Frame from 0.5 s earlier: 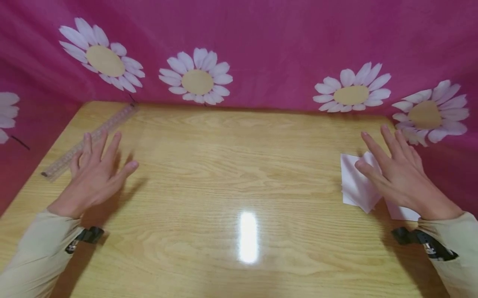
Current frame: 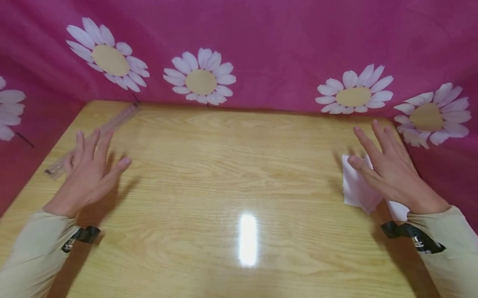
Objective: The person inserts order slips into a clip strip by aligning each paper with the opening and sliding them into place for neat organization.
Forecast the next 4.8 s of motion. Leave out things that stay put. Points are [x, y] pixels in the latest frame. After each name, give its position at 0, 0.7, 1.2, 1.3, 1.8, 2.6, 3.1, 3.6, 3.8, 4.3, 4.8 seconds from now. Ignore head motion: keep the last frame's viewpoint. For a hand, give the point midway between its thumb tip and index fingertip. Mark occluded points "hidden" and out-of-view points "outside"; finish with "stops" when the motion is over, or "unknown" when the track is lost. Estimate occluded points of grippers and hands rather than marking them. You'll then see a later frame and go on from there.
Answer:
clear plastic clip strip: [95, 139] [95, 139] [95, 139] [95, 139] [95, 139] [94, 138] [93, 139] [100, 142] [104, 143] [110, 145] [118, 149]
left hand: [128, 145] [109, 142] [98, 140] [96, 139] [86, 141] [79, 153] [74, 157] [76, 159] [77, 160] [80, 161] [86, 161]
right hand: [352, 144] [324, 137] [301, 132] unknown

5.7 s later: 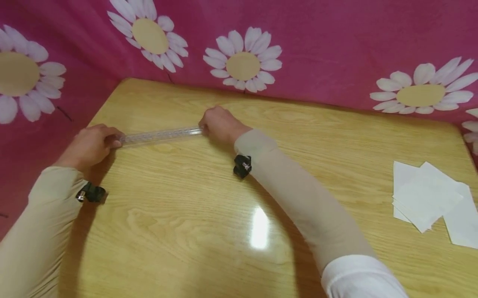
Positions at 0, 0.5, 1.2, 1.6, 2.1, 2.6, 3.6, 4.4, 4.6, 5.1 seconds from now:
clear plastic clip strip: [158, 136] [173, 135] [199, 136] [214, 137] [233, 140] [254, 143] [281, 149] [287, 151] stops
left hand: [131, 141] [144, 137] [169, 135] [183, 134] [200, 135] [218, 135] [244, 141] [250, 145] stops
right hand: [208, 131] [219, 133] [243, 136] [258, 140] [277, 144] [297, 148] [327, 155] [335, 155] [335, 156] [347, 146]

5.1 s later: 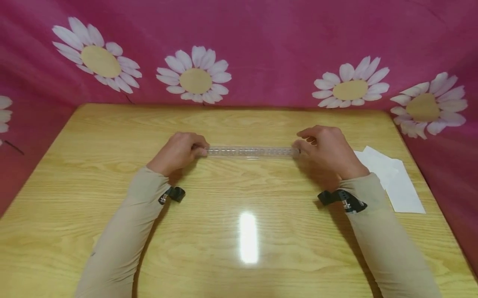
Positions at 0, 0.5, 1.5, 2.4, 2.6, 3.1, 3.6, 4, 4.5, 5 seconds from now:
white paper order slip: [375, 172] [375, 172] [375, 172] [375, 172] [371, 175] [368, 174] [363, 172] [358, 168] [354, 167] [353, 168]
right hand: [298, 141] [330, 141] [367, 163] [372, 162] [373, 162] [374, 161] [377, 162] [373, 159] [367, 159] [363, 163]

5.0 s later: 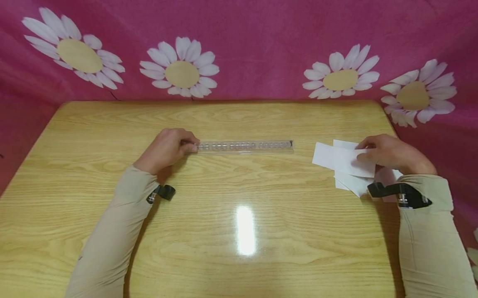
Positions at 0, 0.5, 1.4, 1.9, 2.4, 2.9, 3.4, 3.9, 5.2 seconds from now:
white paper order slip: [344, 160] [343, 156] [336, 156] [337, 156] [337, 156] [332, 155] [326, 152] [323, 148] [320, 144]
right hand: [354, 155] [351, 158] [340, 156] [340, 153] [338, 151] [332, 152] [327, 151] [325, 148] [323, 141]

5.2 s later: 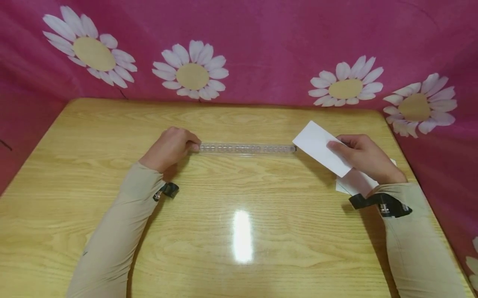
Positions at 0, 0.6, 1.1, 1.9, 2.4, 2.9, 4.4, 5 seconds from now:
white paper order slip: [324, 149] [300, 152] [280, 153] [245, 158] [229, 165] [227, 171] [225, 175] [221, 176]
right hand: [327, 147] [306, 152] [285, 149] [250, 155] [235, 161] [233, 168] [234, 174] [227, 172]

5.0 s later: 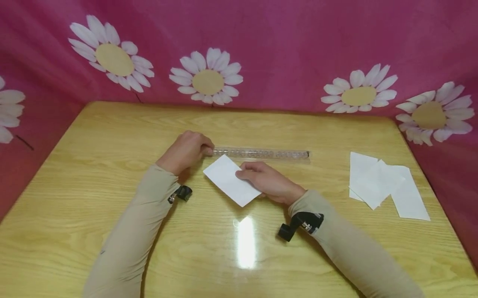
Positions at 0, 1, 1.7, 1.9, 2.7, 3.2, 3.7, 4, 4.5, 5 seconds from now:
white paper order slip: [234, 180] [222, 183] [212, 176] [208, 174] [205, 172] [204, 168] [206, 166] [209, 165] [213, 166] [214, 167]
right hand: [240, 176] [227, 178] [219, 172] [216, 170] [214, 170] [213, 168] [216, 166] [219, 166] stops

